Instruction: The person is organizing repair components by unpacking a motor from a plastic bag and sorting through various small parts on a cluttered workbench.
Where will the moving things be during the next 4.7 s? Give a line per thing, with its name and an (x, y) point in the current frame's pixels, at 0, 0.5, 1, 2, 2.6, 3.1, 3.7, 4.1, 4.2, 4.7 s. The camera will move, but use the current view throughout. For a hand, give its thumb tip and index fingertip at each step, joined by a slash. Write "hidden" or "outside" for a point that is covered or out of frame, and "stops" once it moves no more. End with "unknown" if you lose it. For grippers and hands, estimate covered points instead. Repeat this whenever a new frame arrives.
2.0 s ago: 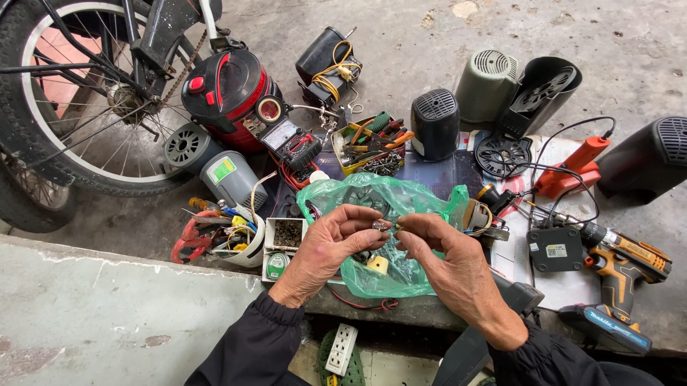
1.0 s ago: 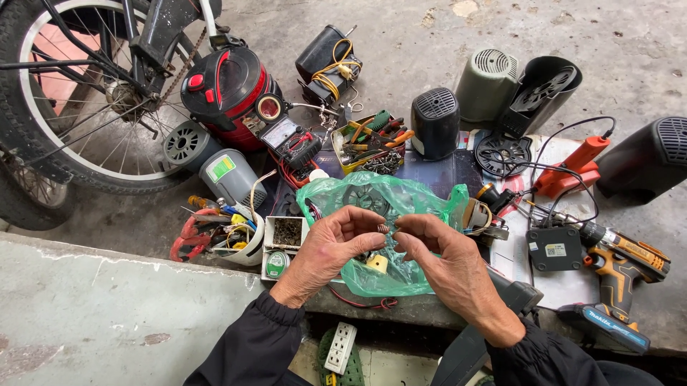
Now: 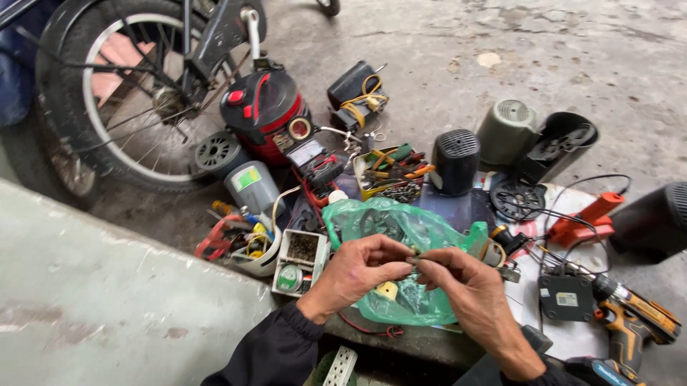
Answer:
small metal part: (413, 258) (417, 262) (405, 234) hidden hidden hidden hidden hidden hidden hidden
left hand: (411, 269)/(414, 257) (409, 271)/(414, 258) (411, 242)/(407, 235) (293, 289)/(291, 280) (308, 273)/(309, 268) (307, 281)/(305, 270) (310, 269)/(302, 266) (312, 273)/(306, 270) (309, 274)/(306, 272) (304, 276)/(291, 265)
right hand: (424, 266)/(419, 264) (428, 267)/(423, 263) (434, 262)/(427, 250) (420, 285)/(416, 271) (417, 286)/(414, 268) stops

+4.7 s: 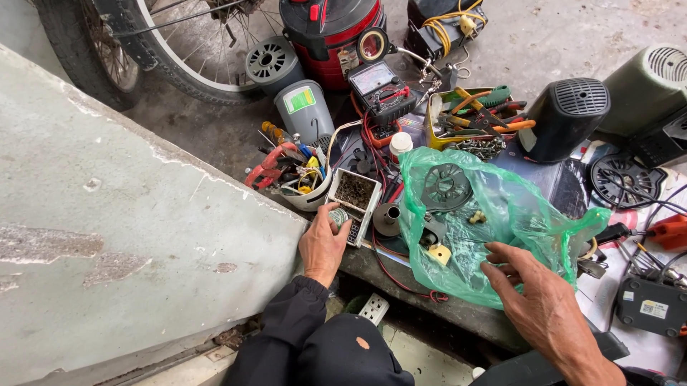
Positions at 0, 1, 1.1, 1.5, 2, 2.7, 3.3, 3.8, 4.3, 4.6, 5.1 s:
left hand: (350, 223)/(337, 209) (344, 238)/(320, 225) (337, 241)/(320, 230) (338, 243)/(320, 233) (344, 219)/(326, 207) (343, 220)/(330, 207) (332, 222)/(331, 212) (334, 215)/(332, 208) (471, 284)/(488, 225) (489, 277)/(518, 245) (461, 284)/(496, 244)
right hand: (488, 272)/(487, 246) (481, 276)/(479, 255) (481, 276)/(479, 254) (481, 279)/(480, 257) (480, 281)/(478, 259) (479, 282)/(478, 260) (473, 283)/(472, 263) (479, 286)/(480, 264) (553, 266)/(555, 236) (527, 286)/(533, 245) (496, 271)/(491, 251)

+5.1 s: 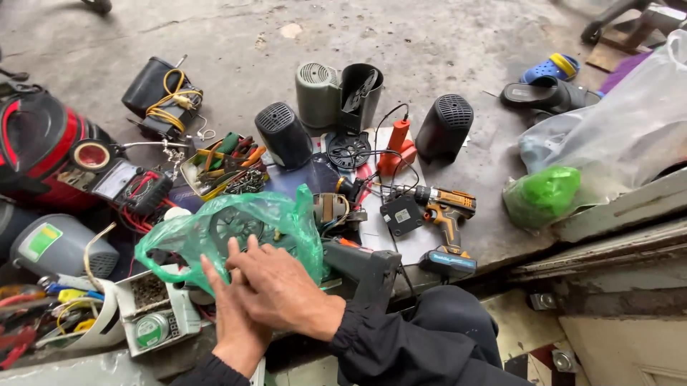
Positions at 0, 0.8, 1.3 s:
green plastic bag of parts: (236, 236) (241, 257) (206, 261)
left hand: (272, 299)/(273, 251) (176, 258)/(153, 261) (140, 232)/(142, 216)
right hand: (236, 280)/(231, 268) (300, 237)/(306, 218) (268, 250)/(270, 210)

